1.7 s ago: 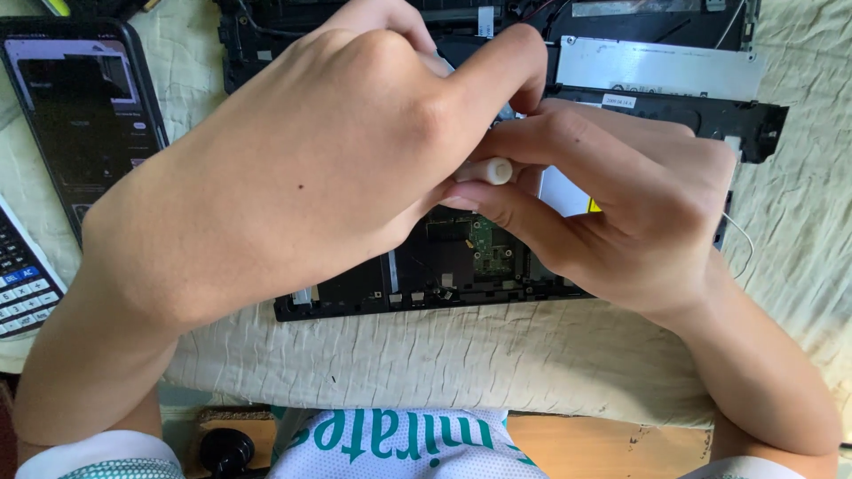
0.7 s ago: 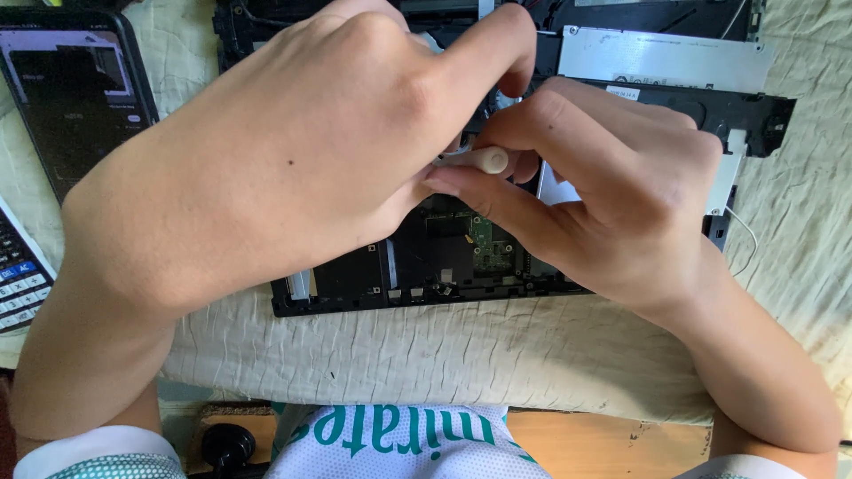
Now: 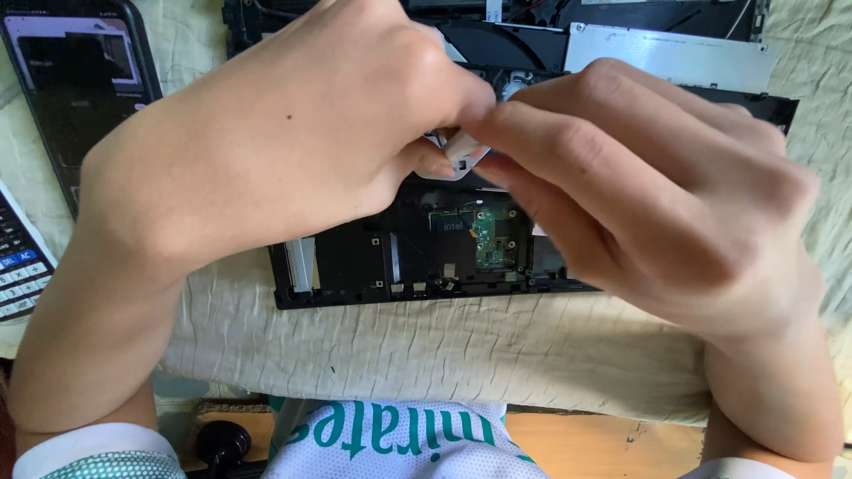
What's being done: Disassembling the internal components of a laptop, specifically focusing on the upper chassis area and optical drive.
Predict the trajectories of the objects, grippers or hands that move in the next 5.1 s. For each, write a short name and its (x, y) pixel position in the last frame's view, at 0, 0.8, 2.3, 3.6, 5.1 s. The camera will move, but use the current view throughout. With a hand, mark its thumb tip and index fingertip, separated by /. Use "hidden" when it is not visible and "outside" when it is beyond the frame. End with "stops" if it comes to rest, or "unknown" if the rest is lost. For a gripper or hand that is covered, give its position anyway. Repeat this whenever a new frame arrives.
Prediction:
white-handled screwdriver: (462, 145) (446, 168) (485, 171) (471, 177) (487, 212)
left hand: (406, 118)/(404, 163) (452, 153)/(455, 158) (393, 126)/(413, 129) (447, 145)/(441, 143) (447, 150)/(428, 147)
right hand: (487, 137)/(487, 115) (441, 185)/(448, 146) (430, 169)/(462, 135) (446, 181)/(450, 137) (480, 121)/(435, 176)

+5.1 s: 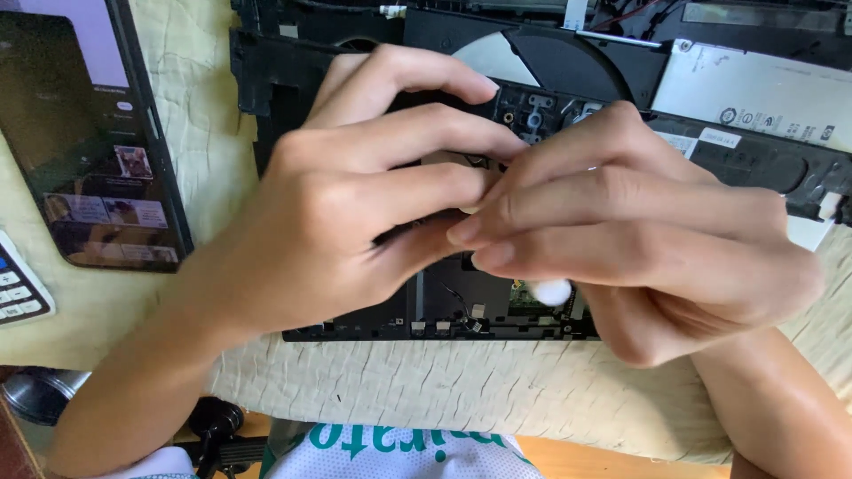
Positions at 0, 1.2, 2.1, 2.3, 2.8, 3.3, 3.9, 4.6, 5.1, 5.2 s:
white-handled screwdriver: (546, 286) (521, 275) stops
long black plastic cover strip: (559, 117) (528, 105) (531, 108) (528, 105) (527, 108) (515, 121) (516, 113) (515, 118) stops
left hand: (512, 220)/(482, 202) (451, 112)/(451, 129) (441, 104)/(463, 109) (440, 107)/(462, 111) (444, 102)/(460, 110) (430, 120)/(461, 120) (493, 223)/(459, 230) (485, 221)/(460, 228) (473, 231)/(461, 235) (472, 230)/(462, 236)
right hand: (561, 190)/(494, 251) (502, 158)/(504, 176) (475, 147)/(513, 196) (501, 154)/(510, 183) (506, 151)/(511, 184) (502, 206)/(497, 235) (517, 190)/(519, 202) (504, 207)/(507, 211) (504, 203)/(506, 213) (505, 193)/(507, 215)

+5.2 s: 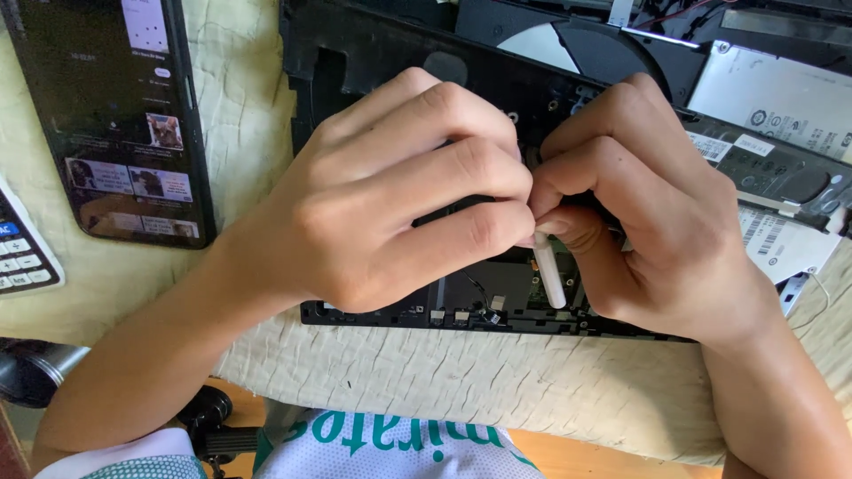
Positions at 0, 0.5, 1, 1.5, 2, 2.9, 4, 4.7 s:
white-handled screwdriver: (549, 269) (549, 269) (549, 269) (549, 269) (549, 269) (549, 269) (576, 317) (443, 282)
left hand: (530, 208)/(507, 218) (506, 150)/(463, 128) (448, 213)/(469, 84) (463, 189)/(473, 77) (481, 85)/(464, 34) (434, 64)/(450, 11) (399, 240)/(421, 232) (400, 254)/(408, 254)
right hand: (544, 181)/(541, 204) (547, 172)/(539, 203) (547, 162)/(529, 197) (431, 250)/(434, 249) (409, 253)/(417, 246) (547, 285)/(616, 281) (528, 362)/(513, 296) (403, 297)/(423, 266)

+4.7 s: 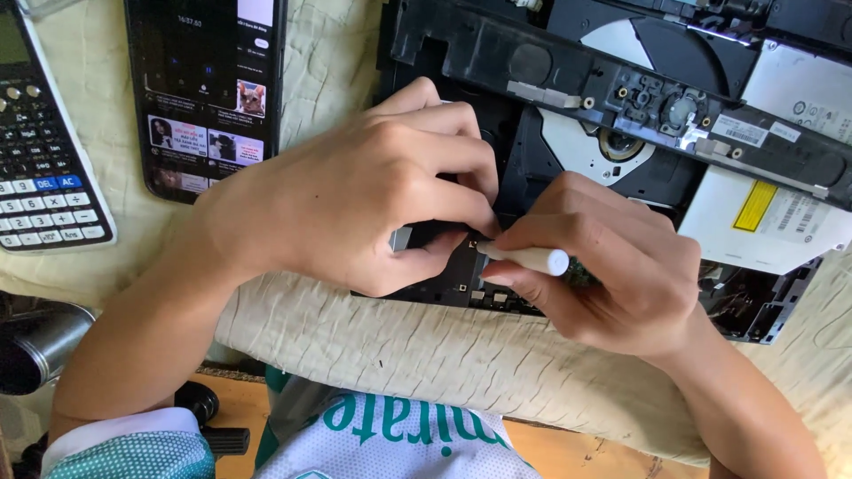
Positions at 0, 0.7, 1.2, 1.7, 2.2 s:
white-handled screwdriver: (527, 257) (508, 257) (502, 252) (528, 259) (504, 257)
left hand: (469, 237)/(476, 237) (498, 273)/(484, 236) (514, 271)/(503, 251) (526, 276)/(514, 241) (512, 265)/(515, 249)
right hand: (482, 271)/(499, 245) (488, 283)/(535, 271) (514, 308)/(510, 297) (487, 262)/(530, 243) (514, 284)/(518, 263)

